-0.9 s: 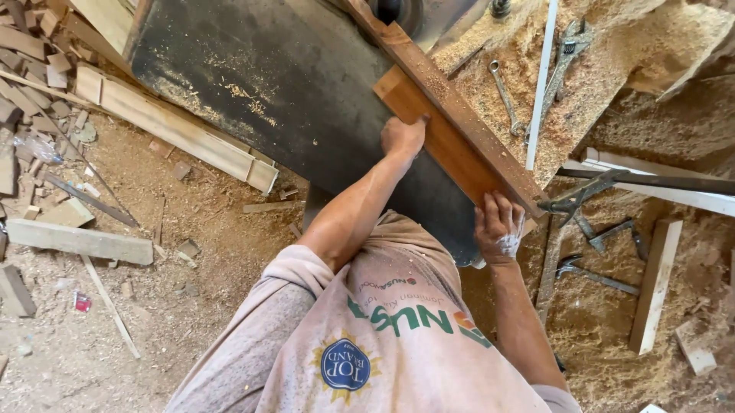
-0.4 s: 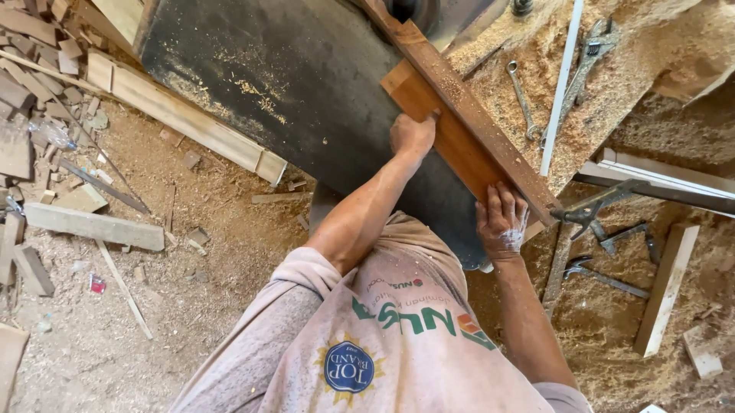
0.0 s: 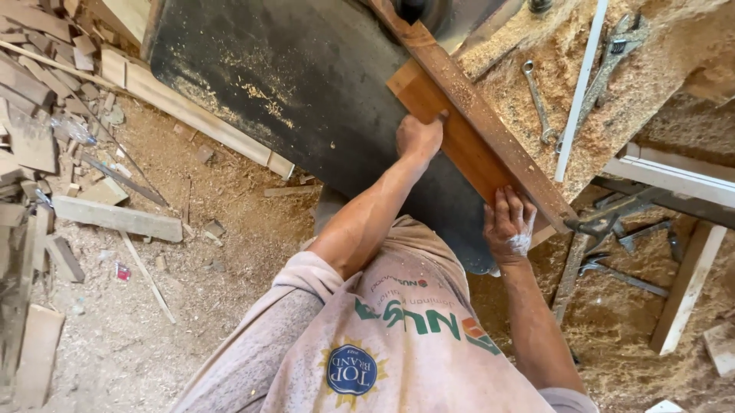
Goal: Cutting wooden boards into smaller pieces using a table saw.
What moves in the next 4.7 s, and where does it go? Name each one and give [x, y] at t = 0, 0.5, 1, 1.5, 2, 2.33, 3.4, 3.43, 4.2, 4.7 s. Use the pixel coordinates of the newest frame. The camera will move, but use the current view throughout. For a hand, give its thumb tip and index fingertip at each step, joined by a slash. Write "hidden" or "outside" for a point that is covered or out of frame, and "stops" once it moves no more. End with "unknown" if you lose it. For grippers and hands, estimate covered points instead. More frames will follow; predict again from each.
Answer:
reddish-brown wooden board with tenon ends: [467, 147] [469, 148] [467, 149] [451, 125] [442, 114] [433, 104] [425, 90] [423, 91] [435, 170] [427, 186]
left hand: [443, 115]/[428, 127] [446, 117]/[427, 129] [441, 114]/[424, 124] [423, 91]/[408, 105] [408, 76]/[395, 92] [401, 61]/[388, 79] [391, 43]/[378, 62] [391, 43]/[377, 61] [401, 145]/[388, 157] [360, 164]/[348, 159]
right hand: [487, 205]/[499, 189] [488, 206]/[499, 191] [486, 203]/[496, 189] [470, 182]/[481, 170] [460, 168]/[470, 154] [451, 156]/[461, 142] [443, 141]/[450, 128] [442, 142]/[450, 128] [462, 222]/[490, 196] [465, 237]/[487, 220]

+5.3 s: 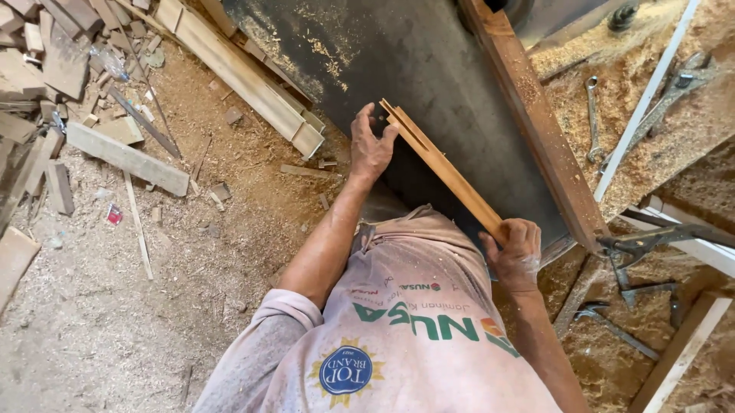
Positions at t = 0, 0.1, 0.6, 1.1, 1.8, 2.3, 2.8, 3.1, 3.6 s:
reddish-brown wooden board with tenon ends: [449, 174] [448, 174] [437, 160] [440, 166] [436, 170] [435, 173] [439, 174] [449, 176] [454, 178]
left hand: [395, 124]/[371, 104] [400, 121]/[372, 101] [398, 99]/[386, 99] [397, 100]/[385, 99] [388, 103]/[383, 101] [387, 106]/[383, 104] [390, 99]/[381, 99] [373, 100]/[383, 103] [385, 112]/[388, 110]
right hand: [483, 232]/[503, 224] [476, 223]/[500, 212] [433, 157]/[443, 147] [466, 149]/[470, 149] [473, 174]/[480, 181] [446, 163]/[448, 164] [498, 179]/[499, 189] [492, 250]/[518, 232] [496, 251]/[519, 239]

